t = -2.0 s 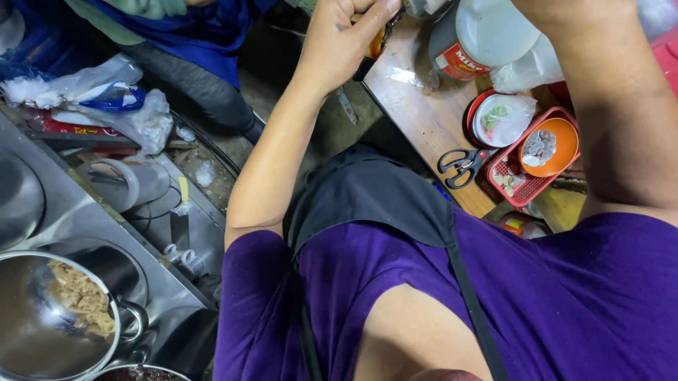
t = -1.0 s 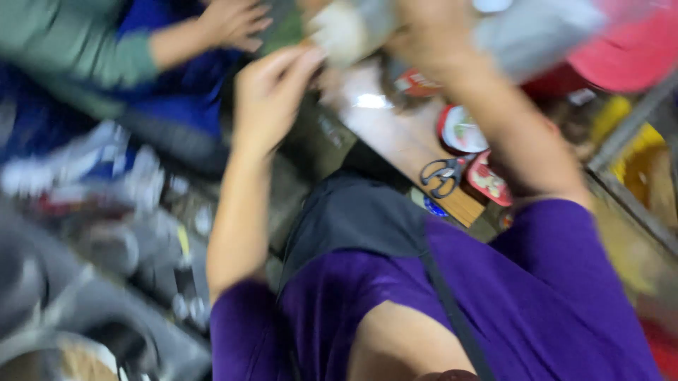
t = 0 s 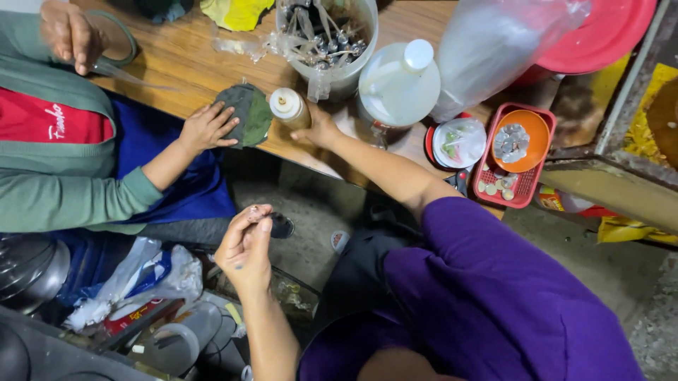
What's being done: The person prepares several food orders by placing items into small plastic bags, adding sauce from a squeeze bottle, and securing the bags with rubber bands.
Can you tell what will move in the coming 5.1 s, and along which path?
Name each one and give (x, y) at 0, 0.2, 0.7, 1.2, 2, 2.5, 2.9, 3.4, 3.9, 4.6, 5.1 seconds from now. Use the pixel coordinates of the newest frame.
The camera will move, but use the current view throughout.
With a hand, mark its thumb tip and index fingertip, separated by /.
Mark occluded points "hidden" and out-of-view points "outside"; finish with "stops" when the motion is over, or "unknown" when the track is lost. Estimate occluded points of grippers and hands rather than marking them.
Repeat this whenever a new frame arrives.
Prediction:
squeeze bottle with white cap: (290, 109) (100, 233) stops
narrow plastic bag of dark sauce: (265, 216) (293, 196) (339, 194) (337, 201) (338, 209) (341, 209) (342, 215) (343, 214) (351, 219) (347, 226) (339, 226)
left hand: (268, 220)/(261, 216) (282, 211)/(277, 207) (327, 197)/(323, 192) (339, 202)/(333, 196) (340, 206)/(336, 201) (342, 208)/(340, 208) (346, 211)/(342, 212) (344, 215)/(352, 210) (350, 215)/(354, 219) (351, 219)/(345, 208) (344, 215)/(350, 215)
right hand: (288, 138)/(299, 103) (307, 176)/(311, 165) (328, 211)/(325, 178) (337, 203)/(338, 192) (341, 205)/(338, 207) (342, 213)/(343, 210) (341, 216)/(343, 215) (343, 221)/(348, 219) (350, 223)/(356, 220) (344, 232)/(351, 227) (339, 243)/(333, 187)

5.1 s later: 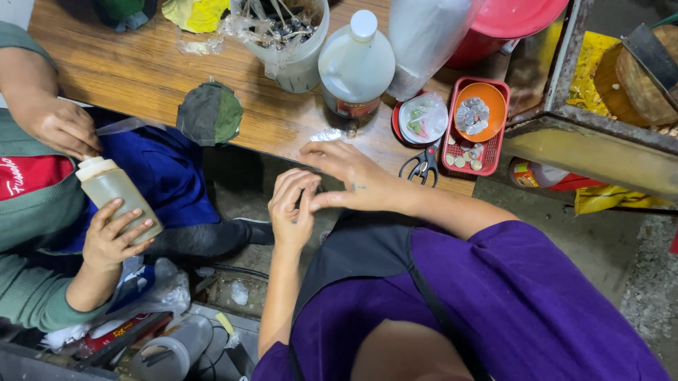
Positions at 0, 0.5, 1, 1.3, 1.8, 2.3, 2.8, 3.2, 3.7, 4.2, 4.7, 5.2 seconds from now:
narrow plastic bag of dark sauce: (309, 192) (310, 184) (314, 188) (318, 188) (321, 184) (324, 173) (309, 178) (312, 148) (296, 144) (310, 139) (306, 146) (321, 142)
left hand: (313, 181)/(319, 180) (318, 184)/(318, 181) (322, 187)/(330, 180) (325, 187)/(331, 186) (328, 186)/(330, 181) (313, 181)/(313, 182) (320, 173)/(311, 179) (314, 151)/(308, 158) (315, 142)/(323, 130) (326, 143)/(334, 130) (318, 139)/(326, 133) (337, 149)/(344, 139)
right hand: (309, 206)/(299, 153) (312, 181)/(303, 180) (312, 190)/(310, 191) (315, 184)/(313, 186) (317, 181)/(316, 179) (309, 186)/(296, 163) (318, 170)/(314, 166) (327, 140)/(317, 128) (292, 140)/(286, 143) (300, 122)/(295, 128) (302, 140)/(297, 144) (312, 128)/(306, 133)

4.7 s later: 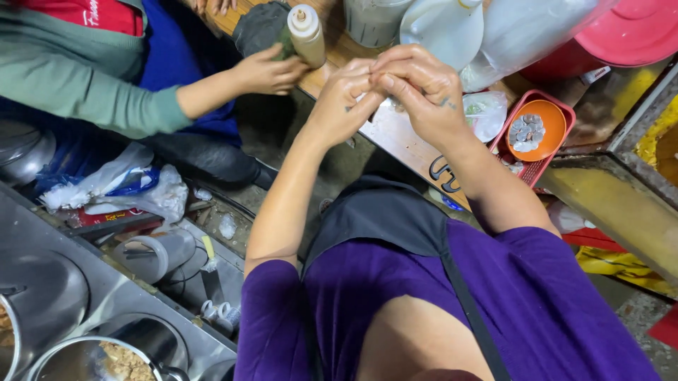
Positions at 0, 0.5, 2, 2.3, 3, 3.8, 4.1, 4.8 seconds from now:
narrow plastic bag of dark sauce: (376, 87) (392, 89) (394, 81) (391, 92) (378, 96) (388, 102) stops
left hand: (389, 85)/(397, 85) (399, 106)/(410, 99) (394, 95)/(378, 97) (398, 95)/(386, 94) (397, 108)/(402, 96) (402, 118)/(398, 120) (400, 114)/(404, 97) (394, 116)/(393, 102)
right hand: (381, 76)/(372, 79) (399, 65)/(388, 69) (392, 89)/(391, 73) (397, 87)/(394, 88) (380, 100)/(377, 97) (395, 94)/(395, 96) (388, 98)/(387, 97) (393, 98)/(394, 97)

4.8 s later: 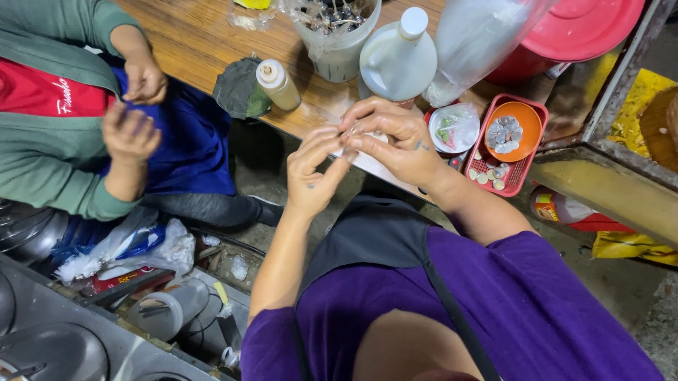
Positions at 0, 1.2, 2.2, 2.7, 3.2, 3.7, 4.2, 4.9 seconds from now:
narrow plastic bag of dark sauce: (347, 143) (346, 161) (348, 156) (348, 151) (345, 161) (355, 155) stops
left hand: (356, 154)/(352, 142) (360, 166)/(360, 139) (348, 160)/(362, 151) (350, 156)/(354, 152) (347, 156)/(356, 148) (355, 153)/(364, 154) (355, 157)/(359, 140) (354, 155)/(361, 142)
right hand: (345, 142)/(347, 140) (349, 152)/(337, 155) (351, 151)/(339, 156) (346, 159)/(331, 144) (347, 150)/(336, 161) (351, 140)/(342, 153) (344, 142)/(337, 150) (352, 151)/(341, 157)

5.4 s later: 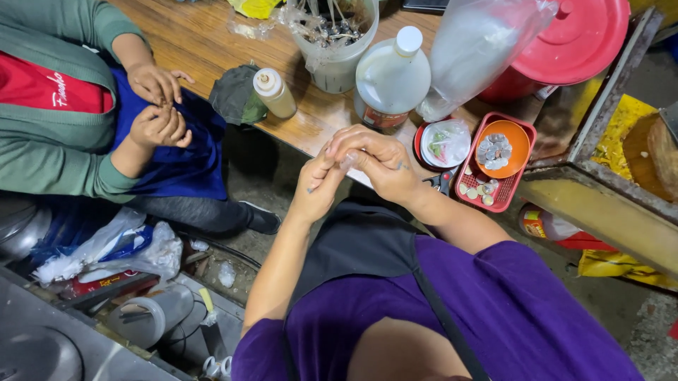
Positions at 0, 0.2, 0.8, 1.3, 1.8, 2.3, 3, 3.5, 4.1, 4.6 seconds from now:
narrow plastic bag of dark sauce: (347, 160) (356, 157) (315, 143) (308, 156) (307, 163) (303, 169) (299, 167) (295, 167) (296, 167) (301, 167)
left hand: (349, 156)/(360, 149) (353, 161)/(363, 163) (302, 123)/(319, 129) (298, 145)/(319, 155) (291, 149)/(308, 153) (283, 159)/(300, 163) (276, 164)/(294, 171) (271, 161)/(289, 168) (273, 158)/(289, 164) (280, 159)/(296, 165)
right hand: (343, 155)/(333, 159) (354, 146)/(345, 151) (322, 165)/(331, 108) (327, 162)/(323, 148) (322, 191)/(316, 157) (317, 195)/(307, 166) (328, 179)/(321, 173) (326, 182)/(319, 170) (331, 171)/(319, 176) (329, 176)/(316, 181)

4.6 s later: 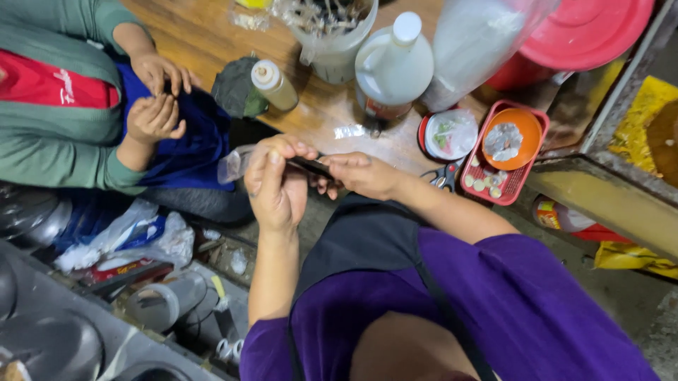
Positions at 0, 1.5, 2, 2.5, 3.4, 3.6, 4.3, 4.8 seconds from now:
narrow plastic bag of dark sauce: (297, 161) (321, 175) (329, 172) (322, 191) (331, 179) (331, 173) (333, 173) (340, 165)
left hand: (273, 154)/(290, 160) (328, 174)/(335, 182) (322, 173)/(329, 179) (318, 192)/(324, 196) (314, 177)/(314, 168) (316, 164)/(318, 159) (350, 186)/(342, 189) (340, 170)/(343, 180)
right hand: (327, 169)/(315, 174) (334, 176)/(320, 174) (338, 168)/(336, 182) (324, 191)/(323, 186) (349, 185)/(347, 195) (351, 179)/(346, 187) (345, 172)/(344, 171) (345, 169)/(347, 166)

